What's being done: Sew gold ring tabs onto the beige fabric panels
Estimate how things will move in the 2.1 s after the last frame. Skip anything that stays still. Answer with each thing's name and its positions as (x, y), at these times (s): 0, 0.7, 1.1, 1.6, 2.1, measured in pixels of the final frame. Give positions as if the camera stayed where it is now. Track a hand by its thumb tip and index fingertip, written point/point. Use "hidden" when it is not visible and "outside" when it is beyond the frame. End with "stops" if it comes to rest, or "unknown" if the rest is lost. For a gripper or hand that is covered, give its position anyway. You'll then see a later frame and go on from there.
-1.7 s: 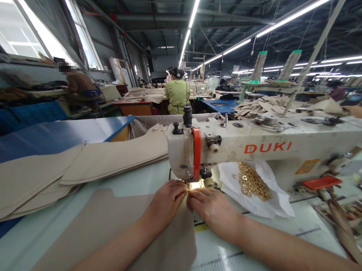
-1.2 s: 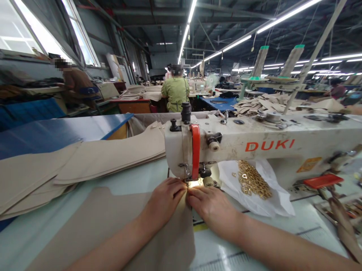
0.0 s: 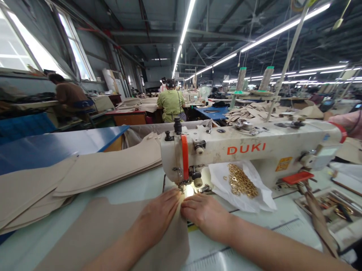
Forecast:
beige fabric panel: (116, 237) (120, 230) (120, 232) (118, 233) (115, 238)

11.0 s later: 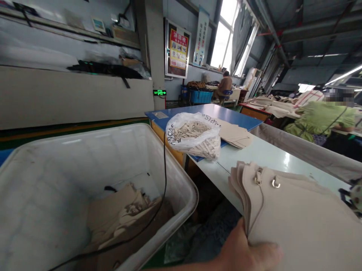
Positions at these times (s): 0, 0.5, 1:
stack of beige panels with gold ring tabs: (297, 222) (265, 216) (162, 238)
left hand: (284, 255)/(272, 219) (186, 251)/(207, 239) (94, 240)/outside

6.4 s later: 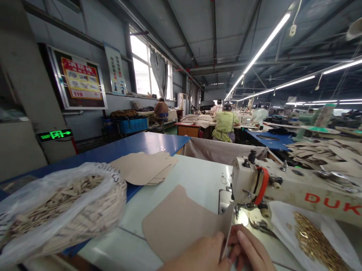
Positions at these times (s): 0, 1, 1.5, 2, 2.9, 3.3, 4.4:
beige fabric panel: (184, 224) (184, 214) (183, 225) (181, 230) (188, 240) (191, 238) (185, 234)
right hand: (237, 231)/(224, 240) (210, 247)/(208, 224) (204, 260)/(202, 223) (201, 262)/(197, 226) (201, 266)/(199, 226) (200, 253)/(205, 220) (196, 250)/(205, 220)

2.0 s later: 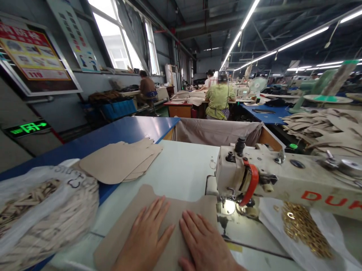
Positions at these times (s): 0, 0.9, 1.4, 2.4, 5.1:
beige fabric panel: (158, 232) (165, 249) (178, 251) (170, 238) (160, 253)
right hand: (179, 264)/(178, 223) (179, 269)/(179, 224) (175, 262)/(186, 217) (174, 254)/(187, 216) (173, 262)/(184, 219)

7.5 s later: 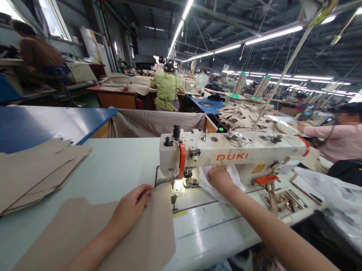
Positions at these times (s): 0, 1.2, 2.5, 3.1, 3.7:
small beige fabric tab: (150, 190) (150, 196) (155, 204) (153, 207) (153, 212)
gold ring: hidden (191, 204) (159, 204) (159, 206) (157, 211)
left hand: (149, 192)/(153, 190) (155, 198)/(155, 200) (159, 203)/(157, 209) (155, 196)/(158, 200) (159, 211)/(155, 211)
right hand: (213, 175)/(211, 177) (197, 203)/(187, 204) (163, 205)/(156, 206) (159, 206)/(162, 205) (156, 211)/(160, 209)

